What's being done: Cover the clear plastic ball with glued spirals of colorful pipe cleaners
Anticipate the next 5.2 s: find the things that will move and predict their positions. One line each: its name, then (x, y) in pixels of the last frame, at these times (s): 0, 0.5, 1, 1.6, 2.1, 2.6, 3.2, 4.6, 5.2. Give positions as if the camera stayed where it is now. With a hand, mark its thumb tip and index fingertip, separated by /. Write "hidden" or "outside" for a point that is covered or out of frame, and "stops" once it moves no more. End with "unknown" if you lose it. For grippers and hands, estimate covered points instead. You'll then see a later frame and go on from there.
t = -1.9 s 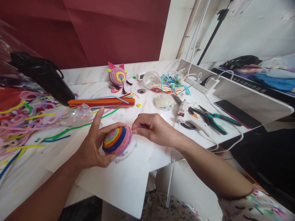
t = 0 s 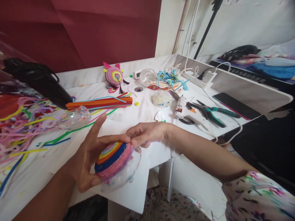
clear plastic ball with rainbow spiral: (117, 163) (120, 143) (123, 128) (116, 130) stops
purple pipe cleaner: (132, 147) (153, 141) (152, 141) (130, 132) (130, 132) (132, 131) (131, 132) (130, 138) (141, 137)
left hand: (107, 178)/(101, 115) (112, 156)/(110, 111) (108, 131)/(111, 121) (119, 135)/(111, 119) (118, 136)/(110, 118) (118, 139)/(110, 117) (118, 138)/(107, 114) (119, 138)/(105, 112) (118, 136)/(103, 110)
right hand: (128, 150)/(128, 146) (133, 135)/(131, 135) (133, 123)/(135, 125) (118, 131)/(128, 127) (117, 136)/(125, 127) (120, 136)/(125, 127) (117, 138)/(124, 128) (133, 141)/(129, 142) (168, 124)/(165, 125)

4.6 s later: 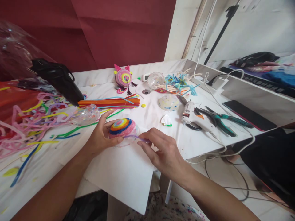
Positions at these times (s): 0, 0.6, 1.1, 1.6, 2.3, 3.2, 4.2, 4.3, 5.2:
clear plastic ball with rainbow spiral: (123, 130) (123, 128) (121, 126) (119, 125) (122, 127) stops
purple pipe cleaner: (137, 138) (147, 138) (144, 135) (141, 133) (148, 138) (144, 147) (140, 153) (140, 154) (140, 152)
white hot glue gun: (194, 117) (194, 117) (194, 117) (191, 112) (208, 120) (174, 152) (166, 159) (165, 160) (167, 159)
right hand: (139, 140)/(136, 141) (176, 127)/(172, 128) (208, 117)/(207, 112) (199, 125)/(191, 115) (197, 132)/(193, 138) (172, 168)/(166, 161) (164, 173)/(156, 162) (163, 174)/(153, 162) (166, 170)/(158, 161)

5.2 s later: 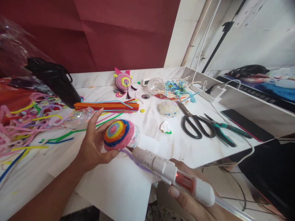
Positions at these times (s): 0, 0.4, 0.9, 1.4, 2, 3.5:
white hot glue gun: (169, 173) (175, 167) (175, 167) (176, 168) (176, 164) (164, 160)
left hand: (121, 151)/(102, 109) (120, 151)/(102, 108) (119, 150)/(102, 108) (119, 152)/(101, 109) (119, 152)/(101, 109) (113, 148)/(95, 110)
right hand: (167, 185)/(157, 173) (170, 178)/(165, 174) (171, 180)/(163, 174) (171, 179)/(166, 178) (171, 176)/(172, 184) (167, 174)/(166, 173)

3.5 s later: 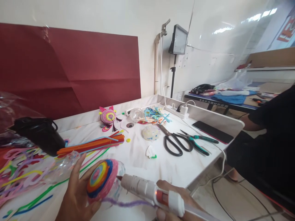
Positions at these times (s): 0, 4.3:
white hot glue gun: (151, 193) (175, 138)
right hand: (155, 208)/(155, 208) (180, 146)/(176, 139)

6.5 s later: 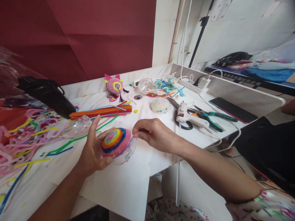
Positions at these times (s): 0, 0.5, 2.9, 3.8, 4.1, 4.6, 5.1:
purple pipe cleaner: (131, 139) (131, 139) (138, 156) (133, 135) (129, 140) (125, 144) (126, 143)
right hand: (133, 134)/(133, 139) (131, 134)/(133, 138) (137, 153)/(135, 145) (121, 144)/(134, 132) (116, 147)/(130, 136) (124, 139)/(130, 141) (125, 139)/(128, 142)

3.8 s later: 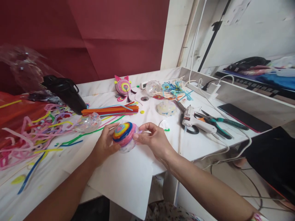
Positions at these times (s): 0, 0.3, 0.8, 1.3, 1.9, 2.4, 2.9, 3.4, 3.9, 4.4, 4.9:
clear plastic ball with rainbow spiral: (125, 136) (123, 138) (123, 139) stops
purple pipe cleaner: (139, 133) (135, 137) (131, 141) (132, 140) (133, 143) (133, 144) (133, 143) (130, 143) (129, 146) stops
left hand: (121, 143)/(119, 126) (127, 147)/(117, 125) (126, 147)/(116, 124) (127, 149)/(117, 125) (126, 153)/(118, 125) (124, 154)/(119, 125) (124, 154)/(118, 124) (123, 150)/(116, 122) stops
right hand: (128, 139)/(140, 131) (123, 142)/(136, 134) (130, 136)/(136, 139) (131, 136)/(134, 139) (126, 141)/(136, 139) (127, 143)/(136, 139) (126, 142)/(136, 137) (133, 138)/(137, 139) (128, 139)/(130, 141) stops

